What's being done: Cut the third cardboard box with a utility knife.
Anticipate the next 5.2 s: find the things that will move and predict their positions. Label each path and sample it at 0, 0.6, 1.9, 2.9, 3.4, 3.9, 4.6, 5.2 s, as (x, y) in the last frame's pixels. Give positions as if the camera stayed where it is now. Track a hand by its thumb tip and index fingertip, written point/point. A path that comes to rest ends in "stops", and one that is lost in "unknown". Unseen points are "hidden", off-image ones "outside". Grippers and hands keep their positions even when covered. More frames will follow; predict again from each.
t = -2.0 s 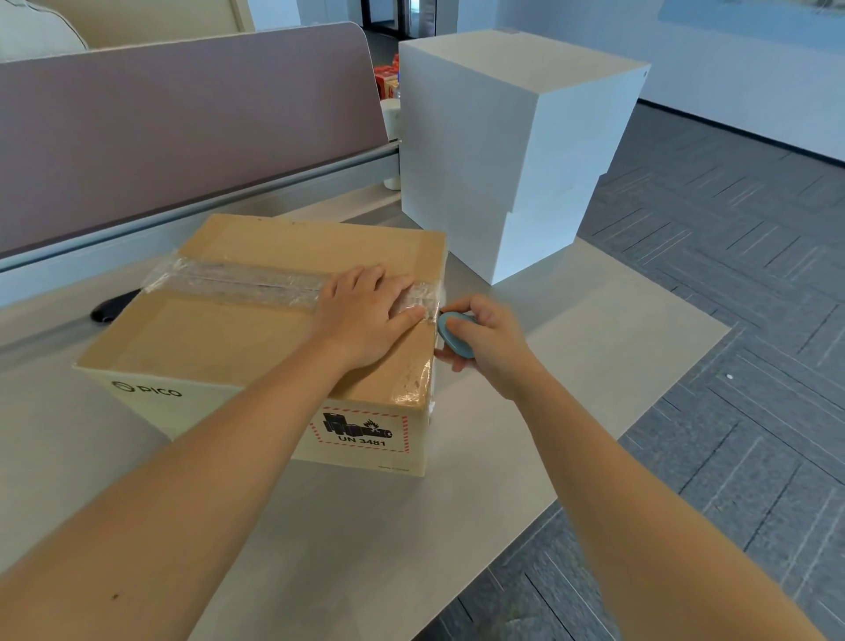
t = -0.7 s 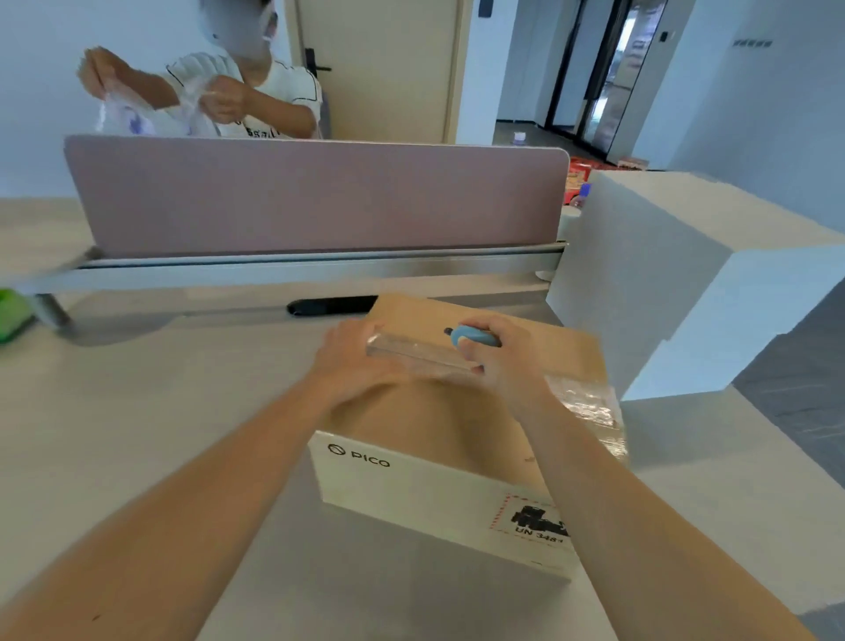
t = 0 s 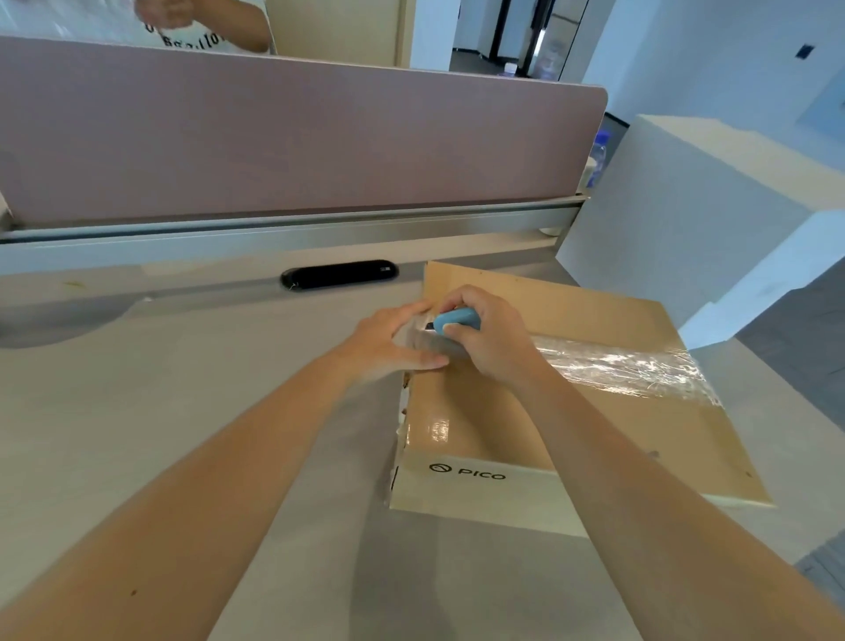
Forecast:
brown cardboard box: (561, 394) (561, 396) (545, 401) (544, 403) (544, 399) (546, 398) (554, 402) (559, 406)
small blue utility knife: (454, 320) (445, 322) (518, 338) (588, 352) (622, 360) (665, 365) (707, 372) (753, 357)
left hand: (460, 364)/(441, 301) (460, 360)/(458, 312) (451, 366)/(442, 302) (524, 388)/(486, 329) (615, 403)/(585, 329) (635, 405)/(578, 324) (694, 426)/(637, 339) (667, 423)/(606, 345)
right hand: (443, 324)/(434, 314) (446, 321)/(430, 315) (525, 338)/(502, 337) (592, 355)/(571, 343) (620, 368)/(602, 353) (678, 368)/(648, 355) (735, 377)/(696, 365) (754, 356)/(740, 339)

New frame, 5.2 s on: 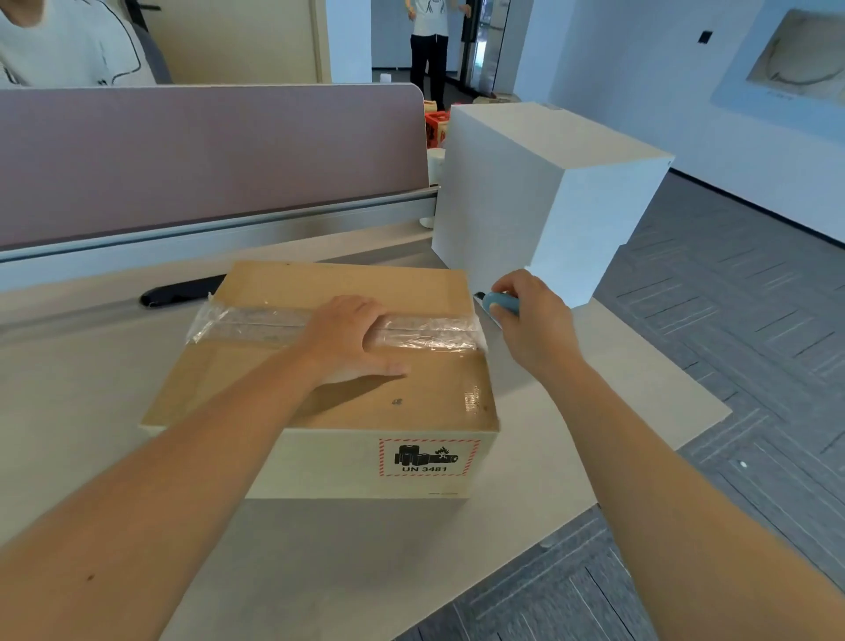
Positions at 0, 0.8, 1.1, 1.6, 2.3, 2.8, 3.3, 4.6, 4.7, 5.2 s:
brown cardboard box: (333, 371) (295, 381) (277, 389) (309, 405) (279, 401) (360, 356) (339, 365) (330, 349) stops
small blue utility knife: (500, 303) (364, 337) (354, 309) (386, 359) (370, 347) (499, 327) (456, 396) (473, 371) (472, 373) (482, 377)
left hand: (420, 372)/(393, 312) (302, 360)/(279, 308) (284, 359)/(229, 328) (339, 377)/(290, 330) (321, 388)/(268, 348) (419, 328)/(388, 306) (403, 371)/(401, 326) (440, 353)/(436, 319) stops
right hand: (497, 301)/(492, 289) (368, 328)/(381, 319) (353, 300)/(356, 296) (376, 344)/(376, 328) (358, 332)/(360, 318) (485, 311)/(492, 300) (457, 376)/(463, 372) (472, 357)/(473, 350) (471, 361)/(469, 355) (484, 360)/(483, 354)

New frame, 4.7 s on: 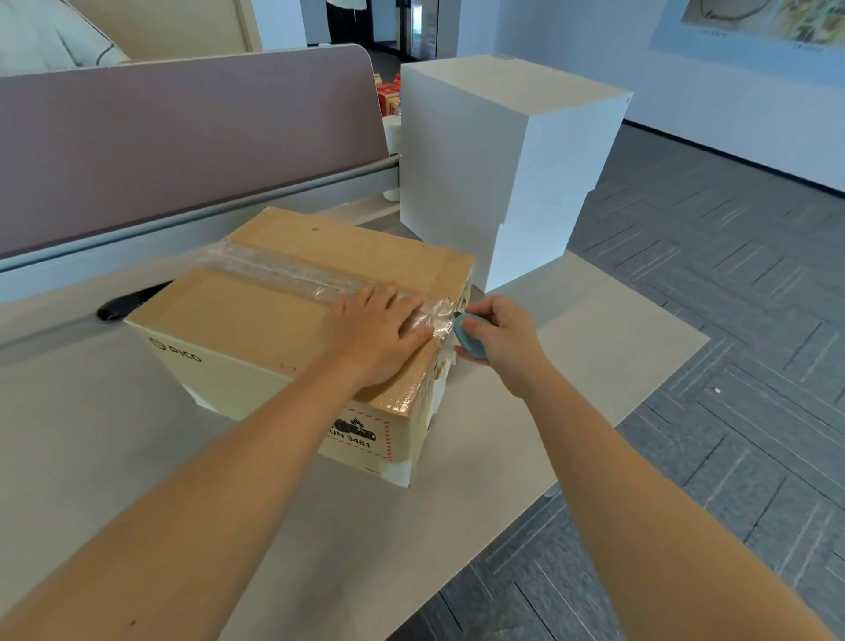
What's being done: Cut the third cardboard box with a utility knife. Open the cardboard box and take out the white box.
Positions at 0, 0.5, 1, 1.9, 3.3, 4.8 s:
brown cardboard box: (317, 332) (314, 332) (315, 332) (315, 335) (407, 338) (335, 342)
small blue utility knife: (467, 333) (477, 336) (462, 338) (521, 331) (603, 399) (603, 399)
left hand: (431, 319)/(421, 288) (429, 320)/(421, 287) (431, 319)/(421, 286) (437, 312)/(418, 316) (559, 392)/(522, 364) (308, 349)/(265, 327)
right hand: (463, 323)/(461, 317) (475, 320)/(474, 314) (458, 321)/(453, 316) (509, 319)/(517, 301) (587, 358)/(570, 339) (378, 326)/(335, 319)

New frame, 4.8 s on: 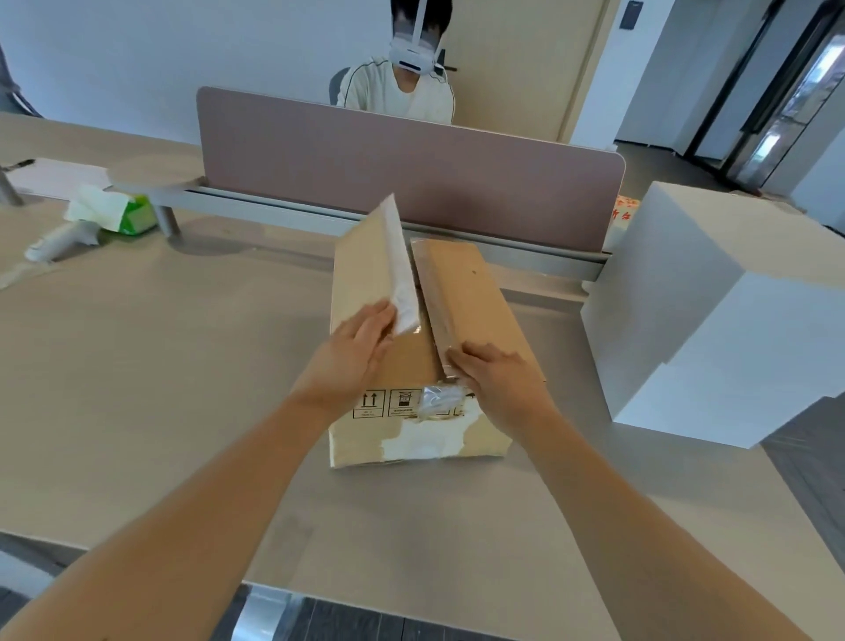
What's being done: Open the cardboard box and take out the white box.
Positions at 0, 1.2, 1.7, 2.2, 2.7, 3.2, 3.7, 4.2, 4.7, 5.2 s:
brown cardboard box: (422, 350) (417, 347) (407, 342) (388, 329) (378, 319) (360, 343) (379, 341) (376, 329) (388, 342) (389, 342)
left hand: (394, 337)/(392, 312) (339, 350)/(291, 293) (377, 343)/(322, 298) (354, 321)/(323, 276) (366, 293)/(348, 242) (310, 346)/(284, 335) (325, 425)/(337, 380) (339, 311)/(346, 285) (373, 284)/(367, 254) (372, 258)/(368, 235)
right hand: (465, 364)/(441, 339) (517, 347)/(548, 320) (434, 336)/(494, 314) (405, 319)/(457, 296) (420, 289)/(451, 276) (395, 342)/(422, 386) (404, 418)/(392, 384) (426, 297)/(431, 292) (433, 283)/(444, 263) (442, 269)/(447, 258)

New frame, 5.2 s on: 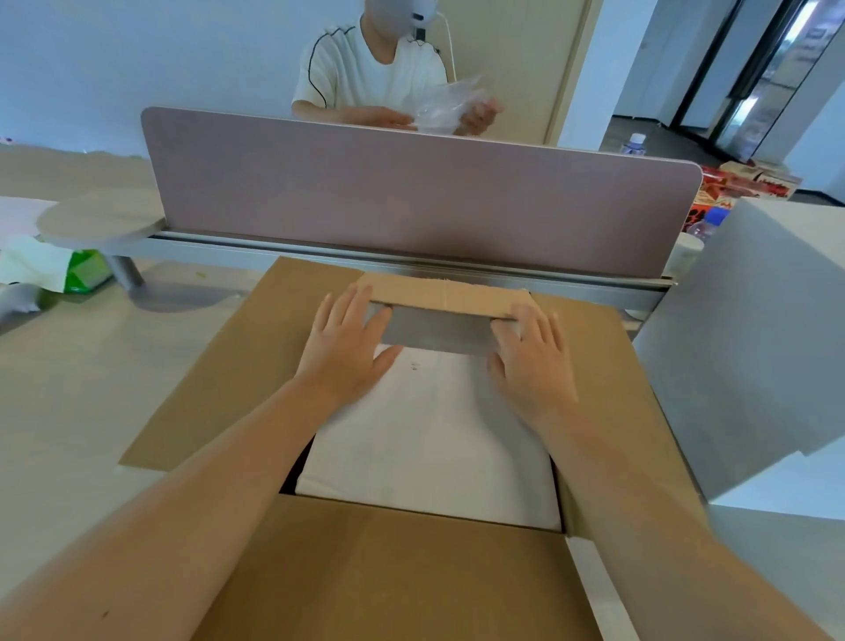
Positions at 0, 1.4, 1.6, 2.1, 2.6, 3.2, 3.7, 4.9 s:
brown cardboard box: (429, 443) (416, 467) (420, 463) (420, 463) (420, 463) (420, 463) (427, 433) (417, 376)
white box with yellow label: (433, 430) (433, 430) (433, 430) (410, 448) (408, 446) (416, 440) (427, 421) (413, 410)
left hand: (398, 336)/(387, 300) (395, 322)/(361, 288) (407, 355)/(378, 309) (396, 427)/(319, 366) (391, 397)/(341, 418) (397, 401)/(315, 379) (396, 380)/(339, 358) (345, 375)/(341, 319)
right hand: (492, 344)/(493, 322) (466, 317)/(490, 304) (452, 347)/(475, 326) (451, 406)/(491, 438) (447, 398)/(493, 421) (438, 404)/(513, 392) (473, 381)/(529, 370) (497, 381)/(505, 348)

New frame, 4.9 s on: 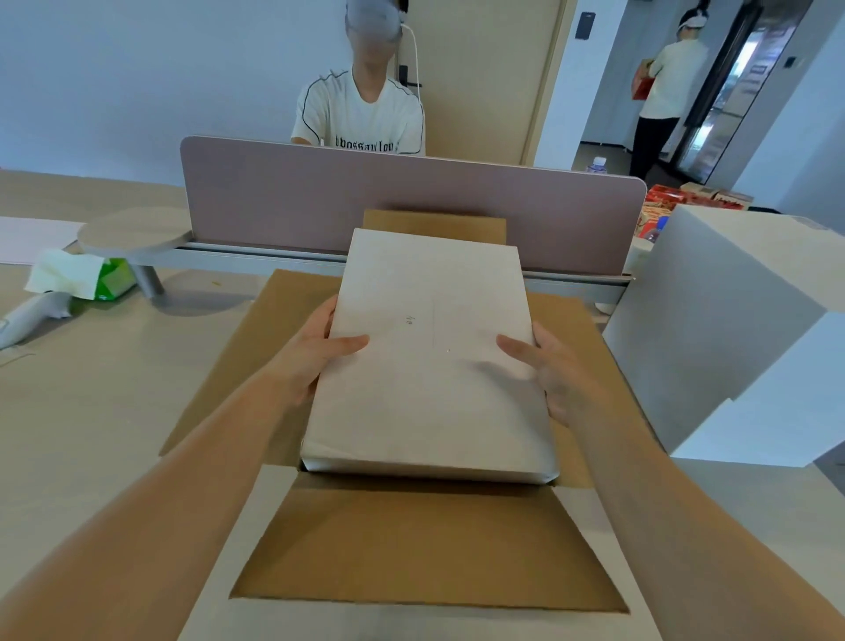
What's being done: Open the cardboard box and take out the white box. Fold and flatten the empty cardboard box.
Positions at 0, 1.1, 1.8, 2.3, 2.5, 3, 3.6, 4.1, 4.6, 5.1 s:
white box with yellow label: (430, 354) (544, 242) outside outside outside outside outside (834, 220) outside outside
left hand: (374, 337)/(366, 298) (476, 212)/(445, 158) outside outside outside outside outside outside/(822, 228) (843, 374)/(769, 327) (639, 629)/(563, 528)
right hand: (490, 339)/(495, 319) (651, 226)/(673, 193) outside outside outside outside outside outside outside (721, 569)/(687, 480)

